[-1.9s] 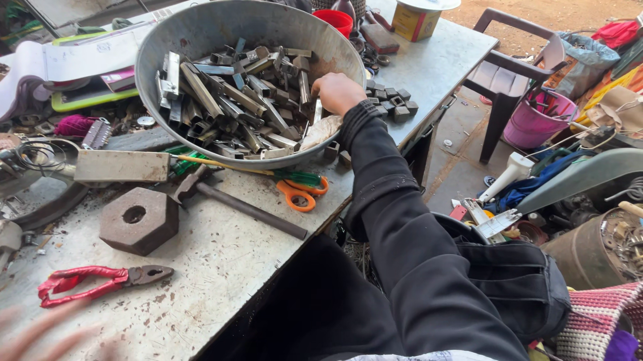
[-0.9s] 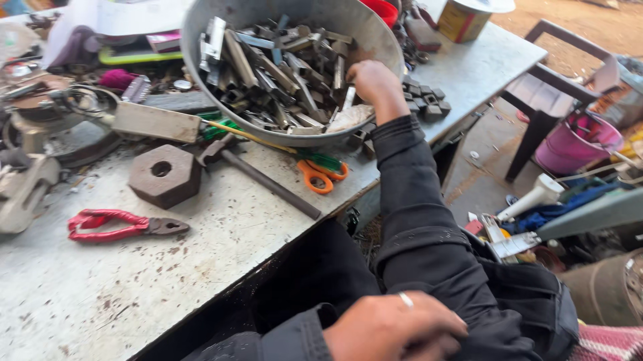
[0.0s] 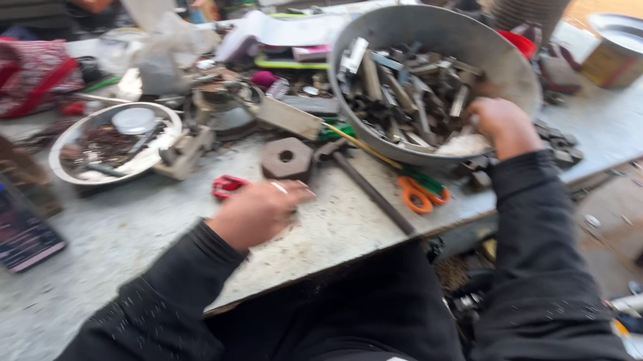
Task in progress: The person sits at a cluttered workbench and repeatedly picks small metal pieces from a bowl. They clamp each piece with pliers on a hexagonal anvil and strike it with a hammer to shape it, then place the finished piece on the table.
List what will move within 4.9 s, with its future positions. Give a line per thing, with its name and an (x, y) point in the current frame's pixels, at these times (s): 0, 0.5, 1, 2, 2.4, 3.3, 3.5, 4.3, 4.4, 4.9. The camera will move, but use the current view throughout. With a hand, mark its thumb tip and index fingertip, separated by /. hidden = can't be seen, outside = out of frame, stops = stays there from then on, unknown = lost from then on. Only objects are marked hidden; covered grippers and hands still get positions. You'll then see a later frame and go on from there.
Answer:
red-handled pliers: (233, 188) (256, 195) (255, 197) (256, 203) (254, 206) (255, 205) (256, 202) (260, 194) (258, 191) (241, 167)
silver metal bar with dark end block: hidden hidden (431, 86) (307, 192) (310, 196) (314, 194) (317, 188) (328, 185) stops
left hand: (301, 226)/(314, 198) (248, 207)/(244, 183) (253, 206)/(236, 198) (235, 199)/(240, 182) (235, 205)/(236, 184) (247, 219)/(234, 199) (247, 209)/(236, 195) (252, 202)/(240, 190) (248, 198)/(240, 186) (253, 196)/(229, 182)
right hand: (486, 126)/(464, 122) (491, 112)/(491, 104) (429, 127)/(439, 117) (316, 212)/(314, 190) (316, 216)/(315, 193) (319, 212)/(320, 190) (323, 206)/(325, 183) (330, 204)/(334, 186) stops

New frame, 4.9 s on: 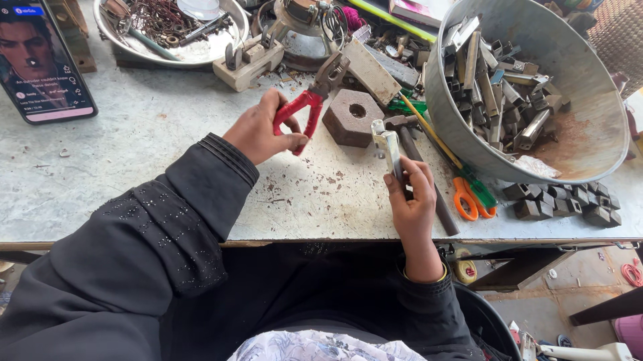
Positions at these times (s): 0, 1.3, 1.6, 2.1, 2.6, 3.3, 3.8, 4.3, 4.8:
red-handled pliers: (310, 101) (297, 135) (295, 142) (301, 149) (298, 144) (302, 145) (308, 146) (306, 146) (288, 121)
silver metal bar with dark end block: (393, 153) (366, 174) (355, 175) (349, 178) (352, 172) (355, 178) (358, 178) (355, 180) (364, 142)
left hand: (304, 138)/(284, 112) (280, 117)/(273, 114) (280, 126)/(276, 124) (280, 153)/(302, 121) (301, 157)/(294, 124) (298, 154)/(293, 120) (297, 121)/(302, 116) (300, 138)/(303, 115) (287, 126)/(270, 105)
right hand: (385, 177)/(397, 157) (371, 188)/(374, 167) (366, 190)/(360, 173) (363, 190)/(355, 173) (364, 188)/(360, 169) (364, 188)/(365, 172) (366, 189)/(369, 172) (363, 192)/(364, 174) (377, 180)/(405, 156)

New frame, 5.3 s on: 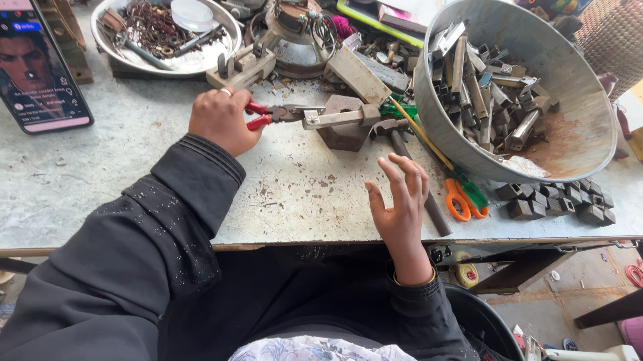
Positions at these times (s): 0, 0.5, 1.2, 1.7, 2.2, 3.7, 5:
red-handled pliers: (266, 114) (265, 122) (264, 130) (242, 131) (250, 126) (262, 123) (257, 124)
claw hammer: (426, 198) (426, 198) (420, 176) (417, 164) (420, 158) (476, 121) (416, 127)
silver metal bar with dark end block: (341, 118) (340, 120) (334, 122) (310, 124) (319, 119) (335, 122) (332, 120)
left hand: (263, 125)/(243, 108) (264, 130)/(249, 117) (265, 134)/(247, 123) (244, 140)/(230, 125) (250, 137)/(233, 123) (258, 133)/(243, 120) (254, 130)/(239, 117)
right hand: (368, 185)/(380, 161) (365, 189)/(374, 167) (430, 166)/(474, 118) (410, 180)/(425, 163) (412, 182)/(423, 153) (432, 158)/(455, 141) (413, 160)/(415, 116)

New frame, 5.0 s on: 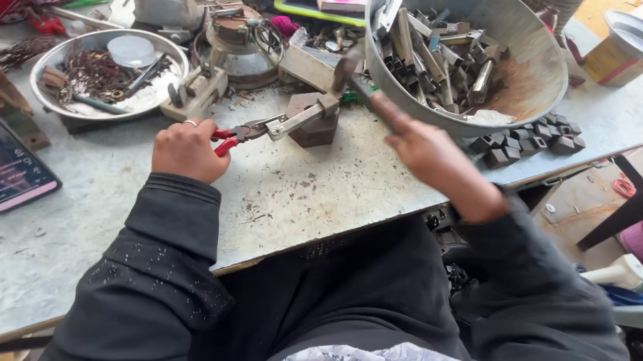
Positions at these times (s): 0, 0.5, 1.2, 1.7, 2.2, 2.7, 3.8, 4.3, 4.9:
red-handled pliers: (229, 138) (227, 139) (205, 146) (206, 147) (202, 147) (203, 147) (212, 147) (210, 147) (205, 145)
claw hammer: (382, 107) (358, 118) (376, 138) (379, 137) stops
silver metal bar with dark end block: (301, 117) (298, 119) (270, 127) (272, 127) (271, 128) (273, 128) (282, 126) (280, 126) (276, 124)
left hand: (228, 145)/(209, 135) (227, 144)/(209, 139) (215, 151)/(200, 146) (207, 157)/(192, 149) (201, 157)/(186, 148) (202, 156)/(186, 147) (210, 158)/(192, 149) (207, 158)/(192, 148) (203, 158)/(189, 148)
right hand: (387, 138)/(379, 96) (372, 154)/(366, 119) (372, 166)/(378, 126) (375, 168)/(381, 128) (373, 168)/(380, 128) (374, 168)/(381, 129) (377, 165)/(385, 127) stops

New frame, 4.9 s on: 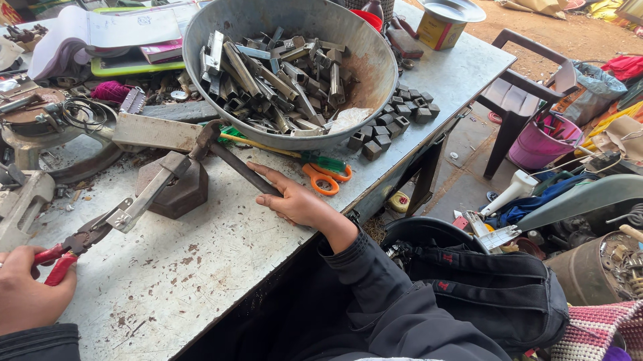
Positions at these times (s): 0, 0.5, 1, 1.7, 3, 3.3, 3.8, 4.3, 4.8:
red-handled pliers: (66, 253) (69, 252) (60, 246) (48, 241) (64, 231) (64, 232) (69, 238) (81, 235) (80, 241)
claw hammer: (244, 170) (245, 171) (245, 169) (244, 169) (251, 165) (248, 174) (220, 162) (225, 171) (267, 169)
silver metal bar with dark end block: (150, 193) (153, 191) (150, 191) (145, 190) (152, 182) (149, 186) (142, 191) (151, 190) (167, 191)
left hand: (70, 268)/(45, 266) (91, 259)/(48, 263) (56, 266)/(33, 257) (29, 260)/(17, 246) (34, 231)/(40, 236) (43, 227)/(43, 230) (48, 232)/(50, 228) (56, 229)/(63, 224) (81, 246)/(59, 238)
right hand: (254, 201)/(248, 163) (256, 203)/(250, 165) (255, 202)/(250, 164) (255, 202)/(249, 165) (268, 197)/(261, 163) (270, 209)/(261, 167) (255, 191)/(239, 159) (252, 180)/(242, 161) (281, 206)/(278, 166)

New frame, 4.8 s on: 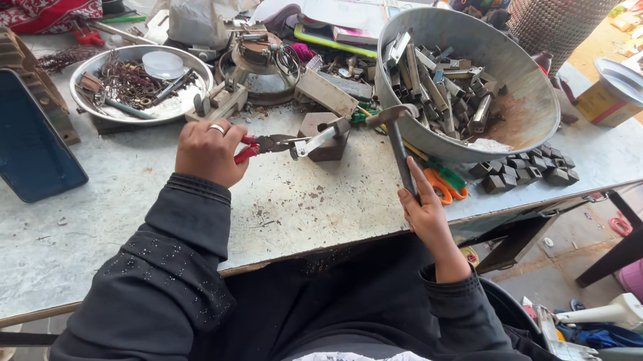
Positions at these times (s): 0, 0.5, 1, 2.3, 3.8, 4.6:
red-handled pliers: (251, 145) (252, 148) (253, 150) (256, 154) (255, 154) (267, 176)
claw hammer: (400, 156) (445, 117) (393, 122) (383, 156) (489, 98) (389, 151)
silver metal bar with dark end block: (320, 137) (322, 134) (321, 133) (321, 129) (313, 122) (307, 117)
left hand: (249, 149)/(242, 136) (249, 155)/(241, 144) (248, 154)/(241, 146) (262, 161)/(244, 160) (259, 169)/(241, 176) (273, 161)/(277, 181)
right hand: (397, 192)/(409, 158) (436, 176)/(450, 138) (412, 166)/(415, 127) (389, 195)/(397, 161) (447, 151)/(478, 115) (399, 193)/(402, 165)

